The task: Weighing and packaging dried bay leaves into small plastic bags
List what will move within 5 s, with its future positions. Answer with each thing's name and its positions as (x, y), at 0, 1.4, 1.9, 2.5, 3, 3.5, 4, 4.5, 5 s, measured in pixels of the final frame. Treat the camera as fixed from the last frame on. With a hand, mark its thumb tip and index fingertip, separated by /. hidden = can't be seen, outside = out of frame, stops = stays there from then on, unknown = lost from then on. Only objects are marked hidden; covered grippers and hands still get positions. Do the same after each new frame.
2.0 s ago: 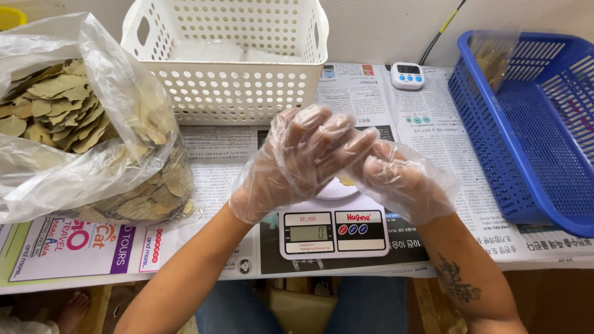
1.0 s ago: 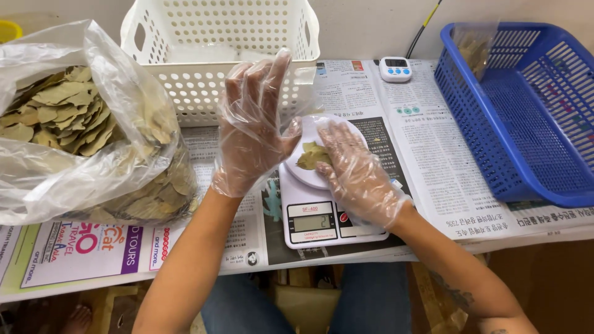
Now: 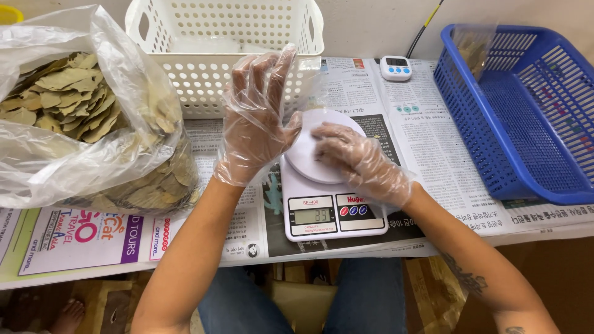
small clear plastic bag: (299, 88) (316, 92) (317, 92) (313, 98) (295, 143) (307, 132) (306, 131) (308, 142) (322, 120)
small bunch of dried bay leaves: (323, 153) (352, 168) (379, 95) (365, 101) (368, 94) (363, 85) (354, 114) (349, 114) (370, 92)
pale bay leaf fragment: hidden (354, 176) (358, 200) stops
left hand: (298, 112)/(287, 51) (309, 123)/(307, 62) (312, 134)/(308, 66) (324, 135)/(306, 68) (305, 127)/(299, 98) (296, 104)/(289, 118) (289, 98)/(292, 115) (308, 110)/(298, 112) (296, 110)/(307, 108)
right hand: (328, 161)/(312, 151) (356, 169)/(350, 165) (364, 101)/(368, 90) (357, 103)/(362, 93) (361, 95)/(363, 81) (356, 80)/(361, 73) (346, 114)/(347, 103) (342, 114)/(344, 102) (364, 84)/(370, 82)

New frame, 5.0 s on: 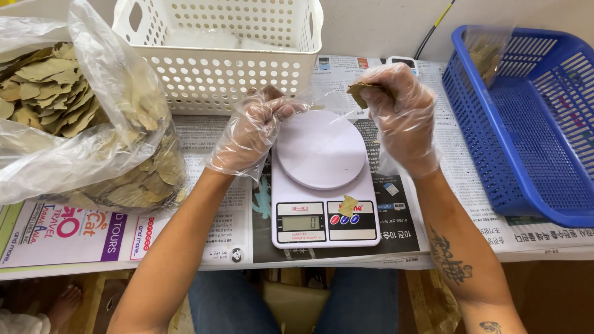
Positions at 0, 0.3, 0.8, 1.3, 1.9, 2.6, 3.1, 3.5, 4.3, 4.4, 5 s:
small clear plastic bag: (317, 121) (320, 120) (298, 140) (299, 139) (305, 130) (309, 126) (314, 146) (315, 147) (307, 145) (307, 143) (308, 125)
small bunch of dried bay leaves: (366, 94) (363, 98) (360, 100) (344, 130) (314, 126) (309, 131) (312, 151) (312, 152) (304, 153) (305, 150) (306, 134)
pale bay leaf fragment: (348, 206) (348, 206) (348, 206) (348, 206) (348, 206) (348, 206) (348, 206) (377, 200) (319, 158) hidden hidden
left hand: (290, 109)/(303, 107) (291, 112)/(308, 101) (296, 104)/(291, 106) (294, 95)/(293, 97) (297, 99)/(297, 101) (286, 94)/(291, 97) (303, 105)/(306, 110) (306, 108)/(308, 112) (302, 104)/(306, 108) (301, 101)/(305, 105) (294, 93)/(290, 86)
right hand: (361, 85)/(366, 83) (359, 90)/(366, 88) (357, 93)/(366, 90) (336, 127)/(333, 123) (344, 122)/(327, 116) (329, 102)/(329, 88) (355, 186)/(370, 175) (368, 187)/(375, 178) (322, 143)/(314, 151) (326, 139)/(306, 132) (329, 124)/(312, 109)

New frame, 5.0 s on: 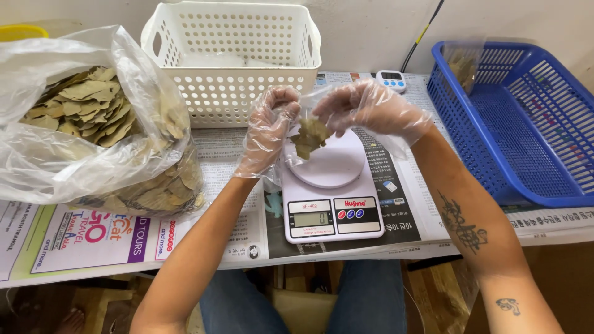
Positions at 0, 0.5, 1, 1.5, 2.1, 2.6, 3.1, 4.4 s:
small clear plastic bag: (311, 128) (318, 115) (316, 110) (323, 112) (326, 119) (328, 112) (318, 114) (319, 122)
small bunch of dried bay leaves: (310, 136) (321, 124) (314, 118) (324, 118) (328, 127) (329, 115) (318, 119) (319, 129)
left hand: (298, 101)/(294, 96) (323, 134)/(305, 90) (332, 143)/(318, 104) (327, 132)/(312, 99) (315, 124)/(308, 102) (321, 132)/(315, 103) (300, 107)/(309, 98) (318, 128)/(312, 88)
right hand: (330, 126)/(314, 114) (341, 110)/(323, 100) (317, 112)/(318, 104) (317, 128)/(311, 111) (326, 130)/(329, 131) (326, 105)/(326, 97) (321, 105)/(323, 102) (327, 138)/(321, 122)

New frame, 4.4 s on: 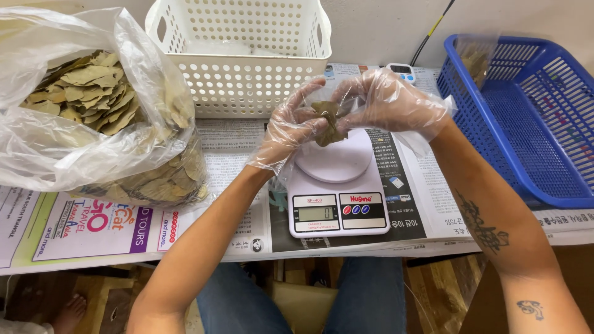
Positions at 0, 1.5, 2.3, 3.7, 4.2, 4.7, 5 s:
small clear plastic bag: (329, 116) (310, 93) (290, 127) (268, 120) (259, 122) (261, 123) (245, 116)
small bunch of dried bay leaves: (329, 123) (309, 106) (289, 135) (272, 129) (261, 128) (262, 126) (246, 121)
small pile of dried bay leaves: hidden hidden hidden hidden (49, 68) outside (324, 41)
left hand: (327, 122)/(322, 80) (296, 103)/(298, 96) (281, 123)/(283, 117) (259, 126)/(261, 119) (250, 125)/(252, 117) (250, 124)/(251, 114) (237, 119)/(231, 111)
right hand: (336, 133)/(330, 116) (350, 45)/(356, 39) (264, 69)/(263, 49) (70, 58)/(33, 45) (23, 66)/(19, 64) outside/(63, 4) (327, 36)/(321, 27)

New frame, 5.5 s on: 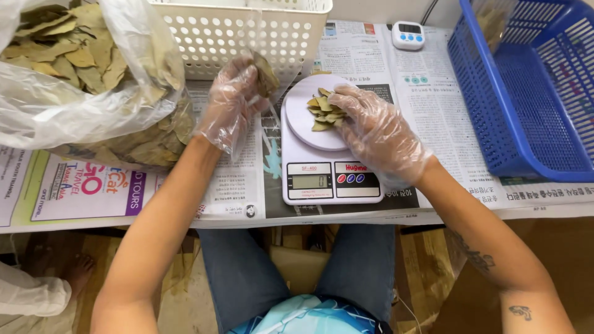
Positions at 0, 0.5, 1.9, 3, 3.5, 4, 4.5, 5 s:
small clear plastic bag: (264, 65) (286, 66) (312, 68) (312, 71) stops
small bunch of dried bay leaves: (265, 73) (285, 72) (306, 72) (306, 78) (307, 82) stops
few dark green bay leaves: hidden hidden hidden (350, 119) (352, 118) (355, 118) (356, 117) (400, 56)
left hand: (256, 68)/(257, 64) (278, 66)/(276, 60) (290, 70)/(286, 46) (292, 73)/(291, 55) stops
right hand: (333, 126)/(330, 99) (413, 123)/(425, 99) (374, 114)/(369, 97) (339, 119)/(336, 99) (343, 106)/(341, 90) (349, 103)/(346, 92) (353, 119)/(349, 97) (391, 65)/(400, 56)

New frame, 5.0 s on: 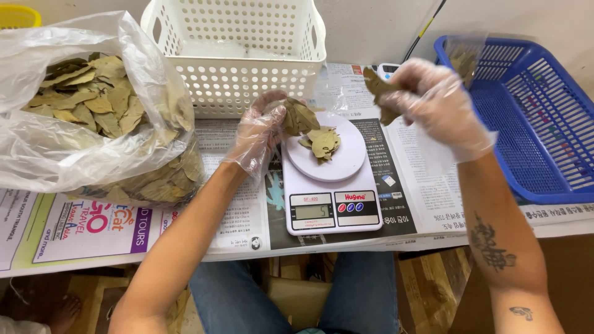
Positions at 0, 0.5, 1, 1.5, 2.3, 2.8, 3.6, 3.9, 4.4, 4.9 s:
small clear plastic bag: (306, 109) (314, 111) (303, 110) (296, 101) (301, 91) (310, 82) (301, 81) (303, 79) (296, 83) (307, 84)
small bunch of dried bay leaves: (300, 118) (311, 119) (306, 121) (296, 116) (303, 105) (309, 92) (304, 89) (303, 86) (298, 92) (306, 92)
few dark green bay leaves: (381, 95) (319, 86) (293, 98) (292, 90) (296, 82) (307, 72) (291, 72) (297, 73) (290, 76) (305, 75)
left hand: (286, 106)/(285, 93) (297, 115)/(294, 95) (306, 119)/(297, 93) (288, 100)/(286, 82) (282, 86)/(284, 76) (324, 109)/(305, 58) (311, 102)/(313, 97) (313, 98)/(308, 91) (309, 92)/(307, 85) (321, 106)/(305, 77)
right hand: (375, 102)/(381, 94) (322, 85)/(321, 82) (295, 85)/(299, 84) (310, 111)/(313, 103) (346, 73)/(330, 85) (331, 85)/(327, 79) (317, 77)/(308, 71) (307, 90)/(295, 75) (309, 89)/(292, 80) (313, 105)/(306, 89)

